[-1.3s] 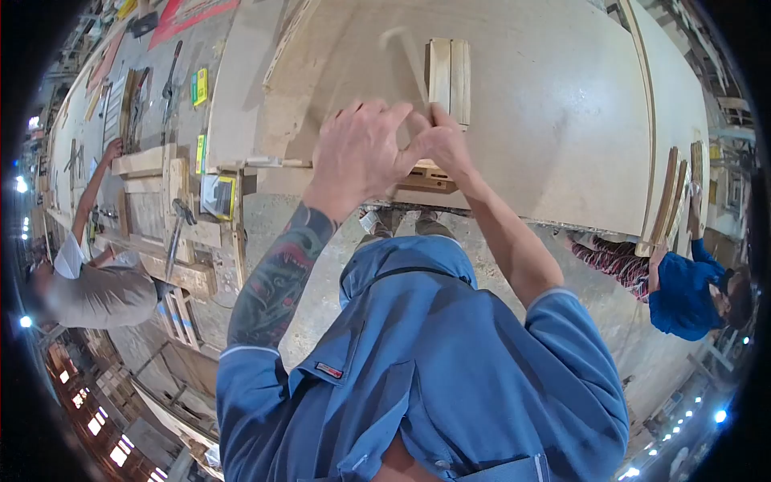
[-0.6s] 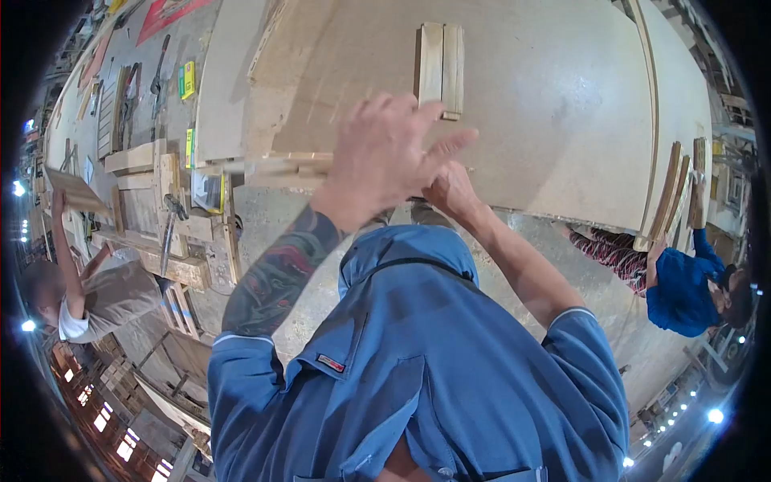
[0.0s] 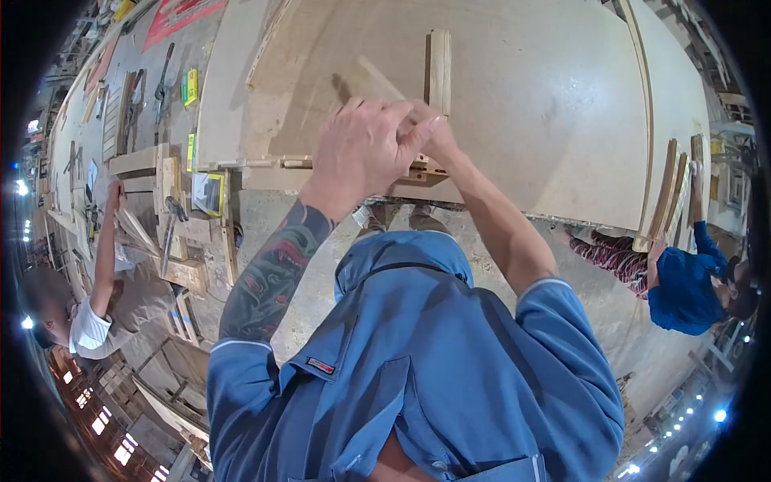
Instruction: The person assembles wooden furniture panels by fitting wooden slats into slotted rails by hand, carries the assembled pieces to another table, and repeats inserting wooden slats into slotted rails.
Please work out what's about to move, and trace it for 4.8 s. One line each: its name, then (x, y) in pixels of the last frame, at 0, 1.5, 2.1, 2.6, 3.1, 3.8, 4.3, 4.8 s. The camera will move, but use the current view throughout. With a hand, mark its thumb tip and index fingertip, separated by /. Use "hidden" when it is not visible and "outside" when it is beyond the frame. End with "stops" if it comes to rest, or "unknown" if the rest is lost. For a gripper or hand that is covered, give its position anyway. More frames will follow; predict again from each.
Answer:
slatted wooden panel with rail: (304, 163) (333, 166) (337, 160) (330, 161) (410, 164) (384, 178) (308, 166) (304, 161)
short wooden slat: (441, 72) (441, 72) (441, 72) (441, 72) (507, 142) (453, 135) (439, 142) (438, 165)
left hand: (432, 126)/(402, 112) (517, 137)/(496, 106) (507, 127)/(474, 116) (509, 114)/(489, 102) (515, 180)/(498, 141) (478, 143)/(481, 124) (431, 157)/(429, 140) (419, 167)/(425, 152)
right hand: (400, 123)/(402, 104) (429, 179)/(424, 165) (427, 175)/(425, 171) (423, 169)/(421, 163) (526, 148)/(497, 142) (443, 166)/(442, 157) (420, 170)/(422, 165) (425, 173)/(425, 165)

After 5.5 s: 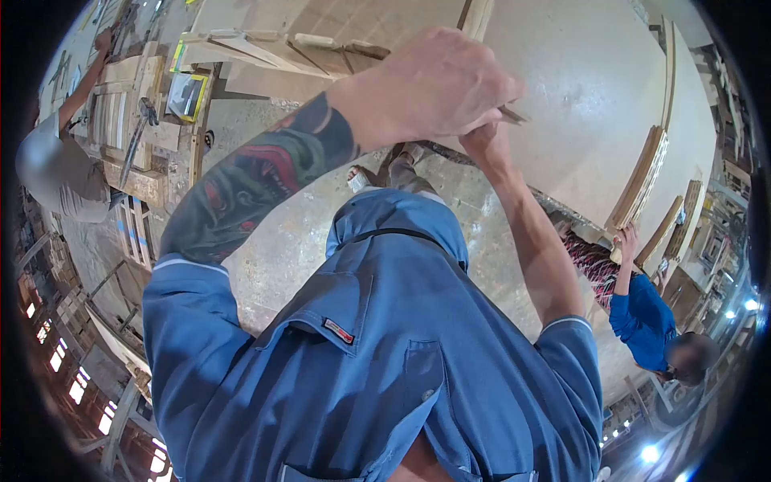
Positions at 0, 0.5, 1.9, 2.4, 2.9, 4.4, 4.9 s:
slatted wooden panel with rail: (331, 58) (322, 48) (332, 61) (464, 97) (330, 59) (310, 62) (309, 51)
short wooden slat: (504, 114) (475, 109) (464, 100) hidden hidden hidden hidden
short wooden slat: (477, 17) (477, 17) (513, 106) (475, 113) (477, 91) hidden hidden
left hand: (491, 113)/(489, 92) (451, 103)/(469, 80) (453, 96)/(454, 80) (497, 114)/(502, 92) (446, 100)/(435, 88) (452, 103)/(451, 83) (424, 80)/(440, 61)
right hand: (457, 112)/(458, 104) (448, 117)/(449, 103) (477, 118)/(474, 106) (466, 123)/(462, 112) (515, 101)/(513, 67) (462, 137)/(466, 113) (460, 126)/(465, 66)

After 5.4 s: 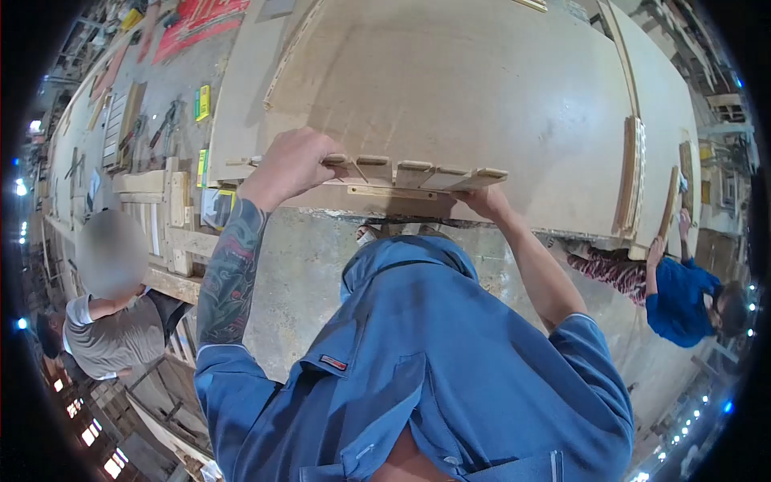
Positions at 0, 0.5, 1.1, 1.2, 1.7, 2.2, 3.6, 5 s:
slatted wooden panel with rail: (376, 172) (297, 160) (238, 135) (232, 129) (265, 38) (267, 1) (267, 1) hidden
short wooden slat: (373, 169) (304, 161) (279, 148) (275, 137) (272, 42) hidden hidden hidden
short wooden slat: (412, 175) (332, 156) (296, 140) (292, 129) (288, 36) hidden hidden hidden
short wooden slat: (443, 178) (362, 149) (313, 136) (308, 126) (304, 25) hidden hidden hidden
short wooden slat: (479, 181) (391, 139) (329, 127) (323, 118) (320, 19) hidden hidden hidden
curved slotted rail: (292, 48) (292, 48) (271, 65) (246, 90) (263, 10) outside hidden hidden
curved slotted rail: hidden hidden hidden hidden hidden hidden (579, 138) (349, 45)
curved slotted rail: hidden hidden hidden hidden hidden hidden (573, 148) (421, 179)
left hand: (335, 174)/(342, 159) (275, 195)/(278, 178) (262, 191)/(264, 171) (260, 178)/(260, 158) (276, 74)/(268, 57) (341, 92)/(329, 78) (545, 154)/(540, 133) (376, 173)/(383, 159)
right hand: (452, 194)/(450, 181) (414, 88)/(401, 78) (293, 55)/(285, 50) (285, 86)/(275, 82) (292, 58)/(291, 39) (411, 150)/(429, 131) (528, 201)/(530, 194) (443, 289)/(447, 289)

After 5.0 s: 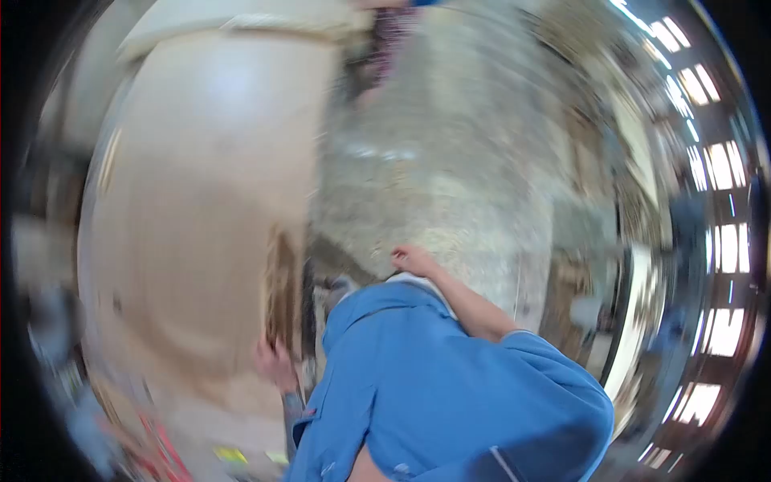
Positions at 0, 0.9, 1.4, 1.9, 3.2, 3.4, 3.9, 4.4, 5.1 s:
curved slotted rail: (281, 295) hidden hidden hidden hidden hidden hidden hidden (287, 331)
crisscross stack of wooden slats: hidden (637, 328) (637, 328) (637, 328) (627, 327) (629, 328) (631, 335) (626, 353) (534, 360)
left hand: (279, 340)/(266, 333) (351, 215)/(336, 210) (547, 245)/(545, 235) (693, 283)/(692, 282) (634, 318)/(630, 320) (633, 325)/(629, 327) (629, 356)/(625, 359) (603, 397)/(595, 400) (531, 419)/(520, 420)
right hand: (390, 263)/(392, 254) (470, 344)/(466, 344) (540, 325)/(535, 327) (572, 337)/(563, 342) (624, 341)/(622, 341) (625, 340)/(624, 342) (620, 352)/(617, 352) (609, 364)/(605, 366) (544, 333)/(534, 334)

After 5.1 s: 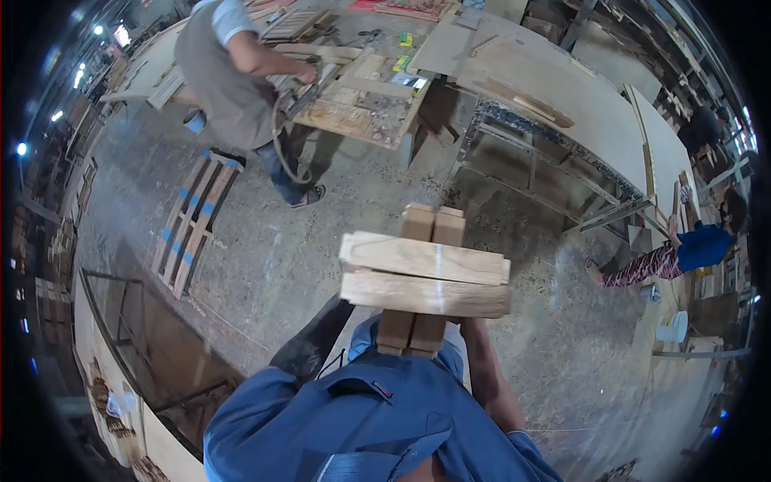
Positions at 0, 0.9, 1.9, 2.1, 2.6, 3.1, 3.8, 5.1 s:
crisscross stack of wooden slats: (425, 280) (584, 178) (604, 165) (604, 165) (606, 164) (607, 168) (626, 147) (626, 151)
left hand: (311, 253)/(313, 245) (544, 120)/(540, 119) (628, 130)/(626, 130) (632, 133)/(631, 134) (628, 137)/(626, 137) (605, 134)/(602, 134) (574, 98)/(570, 97) (517, 73)/(505, 67)
right hand: (450, 310)/(444, 303) (598, 199)/(592, 200) (624, 181)/(621, 181) (626, 183)/(623, 182) (633, 179)/(630, 178) (650, 144)/(654, 128) (647, 146)/(644, 126) (540, 86)/(545, 91)

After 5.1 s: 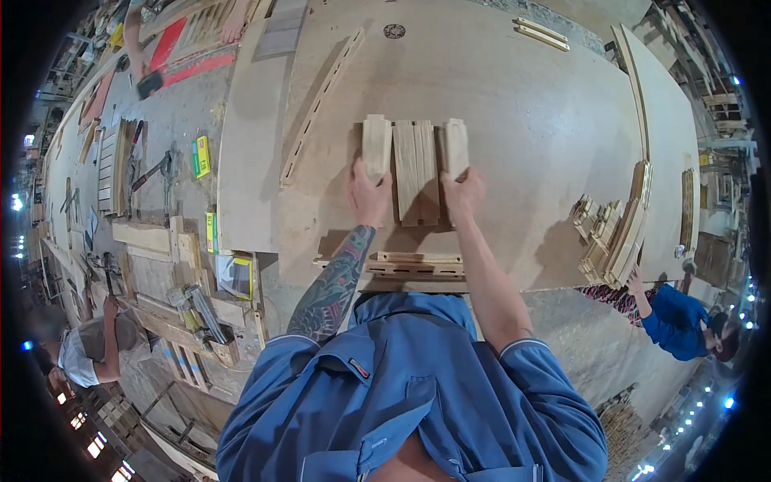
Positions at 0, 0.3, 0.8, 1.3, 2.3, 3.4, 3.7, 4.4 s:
small bundle of wooden slats: (376, 147) (348, 145) (376, 168) (395, 179) stops
small bundle of wooden slats: (454, 148) (476, 151) (468, 176) stops
short wooden slat: hidden hidden (345, 150) (368, 166) hidden hidden hidden hidden
short wooden slat: hidden hidden hidden hidden (301, 203) (364, 276) (363, 306) hidden
left hand: (388, 175)/(362, 161) (366, 172)/(341, 160) (348, 166)/(331, 155) (353, 201)/(348, 186) (334, 283)/(333, 279) (319, 271)/(325, 247) (330, 278)/(331, 246) (382, 289)/(356, 260)
right hand: (444, 177)/(459, 175) (460, 174)/(477, 175) (477, 183)/(491, 180) (397, 214)/(403, 194) (329, 288)/(329, 279) (368, 258)/(373, 242) (366, 281)/(366, 264) (385, 160)/(385, 141)

